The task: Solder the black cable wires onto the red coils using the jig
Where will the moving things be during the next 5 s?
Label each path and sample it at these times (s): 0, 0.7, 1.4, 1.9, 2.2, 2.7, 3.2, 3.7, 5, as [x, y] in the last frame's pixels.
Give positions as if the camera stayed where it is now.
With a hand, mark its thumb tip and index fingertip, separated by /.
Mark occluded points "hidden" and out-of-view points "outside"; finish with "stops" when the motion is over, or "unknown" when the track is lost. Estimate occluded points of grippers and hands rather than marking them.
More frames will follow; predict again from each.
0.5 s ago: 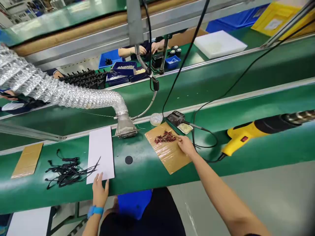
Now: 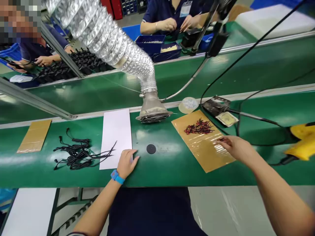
small red coil: [217, 140] [153, 149] stops
left hand: [138, 157]/[137, 150] [152, 153]/[151, 144] [153, 152]/[152, 143] [152, 152]/[152, 143] [155, 144]/[154, 147] [153, 146]/[152, 148] [153, 147]/[152, 148] [149, 145]/[149, 145] [147, 150]/[152, 148]
right hand: [213, 139]/[216, 142] [155, 152]/[152, 145] [154, 150]/[153, 148] [155, 150]/[156, 147] [154, 151]/[156, 149] [156, 151]/[154, 150] [158, 150]/[156, 148] [156, 147]/[154, 146] [155, 149]/[153, 146]

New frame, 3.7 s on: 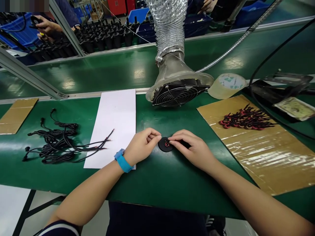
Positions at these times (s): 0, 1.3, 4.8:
left hand: [161, 137]/[161, 138] [156, 146]/[163, 144] [48, 130]/[69, 129]
right hand: [173, 142]/[169, 140] [169, 146]/[166, 141] [192, 135]/[186, 133]

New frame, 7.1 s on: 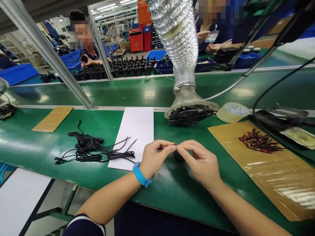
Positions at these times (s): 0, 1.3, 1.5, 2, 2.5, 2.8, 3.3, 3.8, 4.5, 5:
small red coil: [177, 147] hidden hidden hidden hidden hidden [185, 153] stops
single coiled black cable: [122, 155] [138, 156] [126, 157] [125, 157] [126, 156] [127, 155] [127, 154] [127, 154] [134, 152] [130, 152]
thin solder wire: hidden hidden [107, 83] [120, 103] [116, 108] [131, 107] [145, 103] [142, 104] [142, 109] [139, 109]
right hand: [179, 149]/[178, 150] [185, 152]/[183, 155] [180, 156]/[178, 157] [181, 153]/[178, 151] [181, 156]/[177, 154] [184, 150]/[182, 150] [193, 149]/[187, 143] [189, 151]/[187, 152] [220, 149]/[214, 147] [277, 173]/[265, 173]

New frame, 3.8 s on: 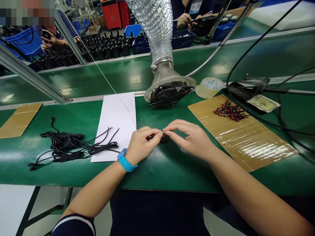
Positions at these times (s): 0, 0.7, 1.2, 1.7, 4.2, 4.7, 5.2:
single coiled black cable: [105, 147] [111, 144] [108, 144] [108, 145] [104, 146] [106, 146] [108, 145]
thin solder wire: [113, 89] [113, 95] [112, 96] [110, 95] [105, 89] [111, 96] [111, 97]
soldering iron: [276, 90] [276, 90] [276, 90] [276, 90] [304, 84] hidden hidden
left hand: [161, 134]/[165, 137] [164, 134]/[160, 136] [164, 134]/[161, 135] [162, 134]/[159, 136] [158, 133]/[157, 135] [159, 136]/[161, 138] [158, 135]/[160, 138]
right hand: [167, 133]/[165, 134] [195, 125]/[190, 125] [241, 138]/[232, 140] [202, 113]/[202, 109] [301, 78]/[286, 83] unknown

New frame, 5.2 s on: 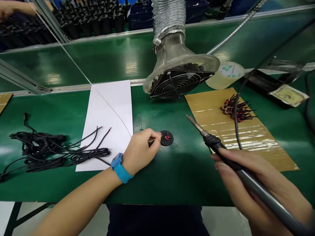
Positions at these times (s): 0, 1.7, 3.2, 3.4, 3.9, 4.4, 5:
single coiled black cable: [92, 155] [97, 146] [94, 153] stops
thin solder wire: [94, 87] [95, 95] [100, 87] [100, 87] [100, 87] [97, 86] [105, 83]
soldering iron: hidden [212, 138] [202, 165] [200, 164] [204, 164] [197, 154] [189, 149]
left hand: [159, 138]/[161, 141] [158, 139]/[163, 139] [162, 139]/[166, 140] stops

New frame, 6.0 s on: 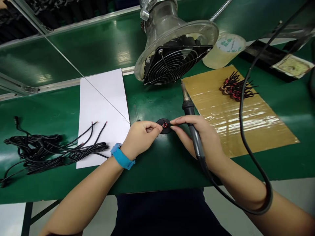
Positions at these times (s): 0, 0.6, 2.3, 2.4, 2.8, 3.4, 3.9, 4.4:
thin solder wire: [86, 79] [89, 78] [96, 84] [96, 84] [96, 83] [97, 90] [89, 81] [90, 84]
soldering iron: [193, 128] [178, 126] [223, 167] [222, 166] [216, 161] [186, 124] [195, 133] [188, 140]
right hand: [175, 128]/[176, 123] [171, 128]/[165, 128] [203, 164]/[204, 150] unknown

